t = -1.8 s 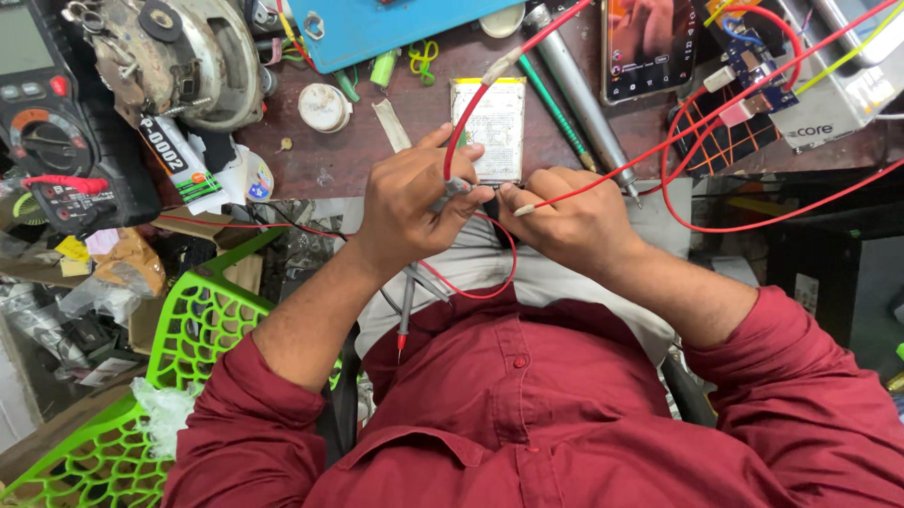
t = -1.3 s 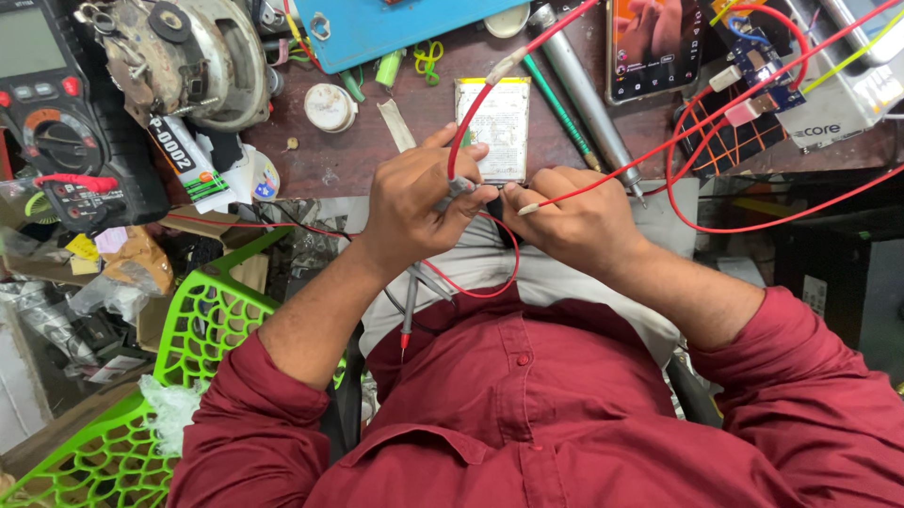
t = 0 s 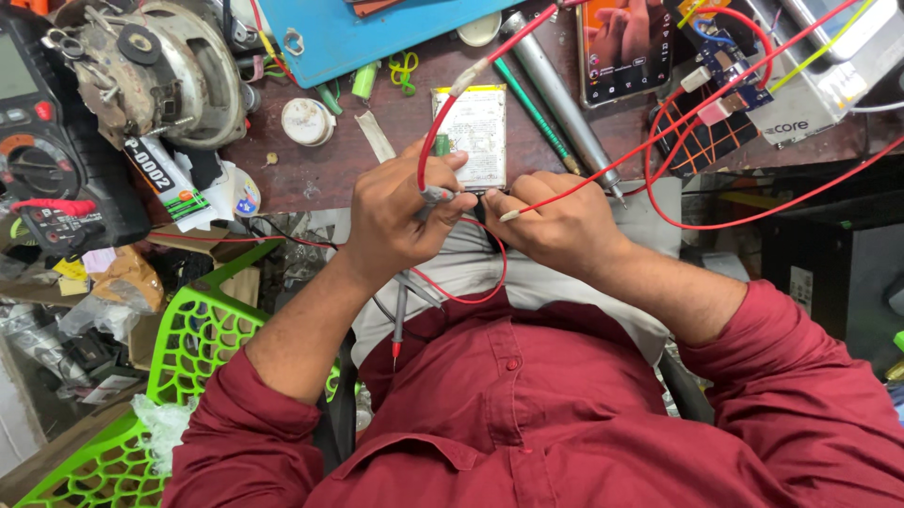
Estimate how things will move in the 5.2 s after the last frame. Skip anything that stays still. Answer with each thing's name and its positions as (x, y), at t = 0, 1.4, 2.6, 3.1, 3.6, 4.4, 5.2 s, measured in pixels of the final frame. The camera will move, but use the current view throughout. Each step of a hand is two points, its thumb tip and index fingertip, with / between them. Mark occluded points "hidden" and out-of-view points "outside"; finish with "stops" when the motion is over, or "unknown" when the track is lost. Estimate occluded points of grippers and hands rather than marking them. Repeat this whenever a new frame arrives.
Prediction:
thin red test probe with cream tape: (510, 214) (511, 214) (512, 210) (631, 72) (603, 133) (569, 171) (541, 204)
thick red test probe with grey tape: (434, 195) (438, 196) (438, 194) (440, 192) (440, 191) (441, 190) (453, 188)
left hand: (477, 194)/(450, 187) (477, 198)/(451, 187) (478, 197)/(452, 186) (477, 195)/(451, 186) (477, 193)/(451, 185) (479, 194)/(453, 185) (486, 196)/(465, 172)
right hand: (492, 201)/(508, 209) (491, 207)/(502, 204) (490, 206)/(501, 204) (568, 95)/(585, 96) (533, 146)/(553, 143) (512, 180)/(531, 172) (504, 205)/(505, 195)

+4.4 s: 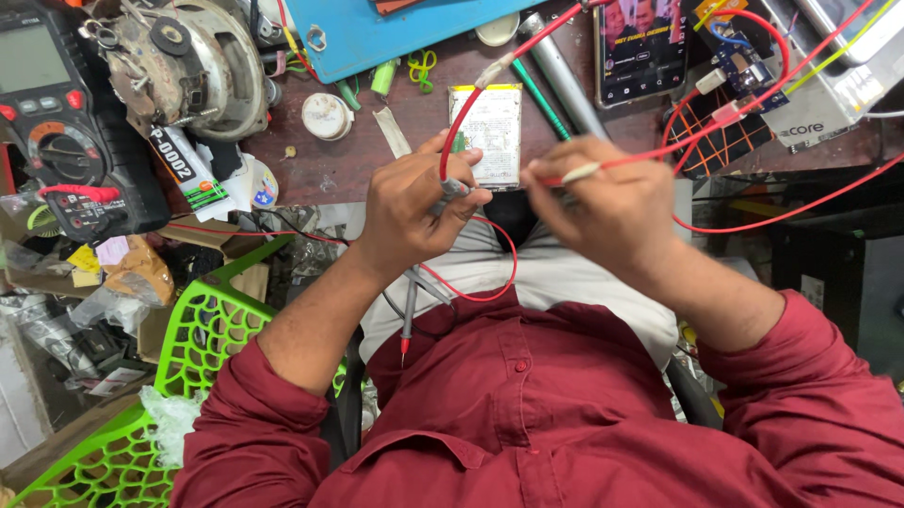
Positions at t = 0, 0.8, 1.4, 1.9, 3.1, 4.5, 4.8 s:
thin red test probe with cream tape: (581, 172) (552, 204) (524, 204) (519, 203) stops
right hand: (524, 179)/(543, 172) (514, 205)/(516, 195) (507, 197)/(524, 210) (505, 197)/(522, 212) (500, 198)/(524, 214) (500, 200)/(518, 209) (500, 199)/(518, 208)

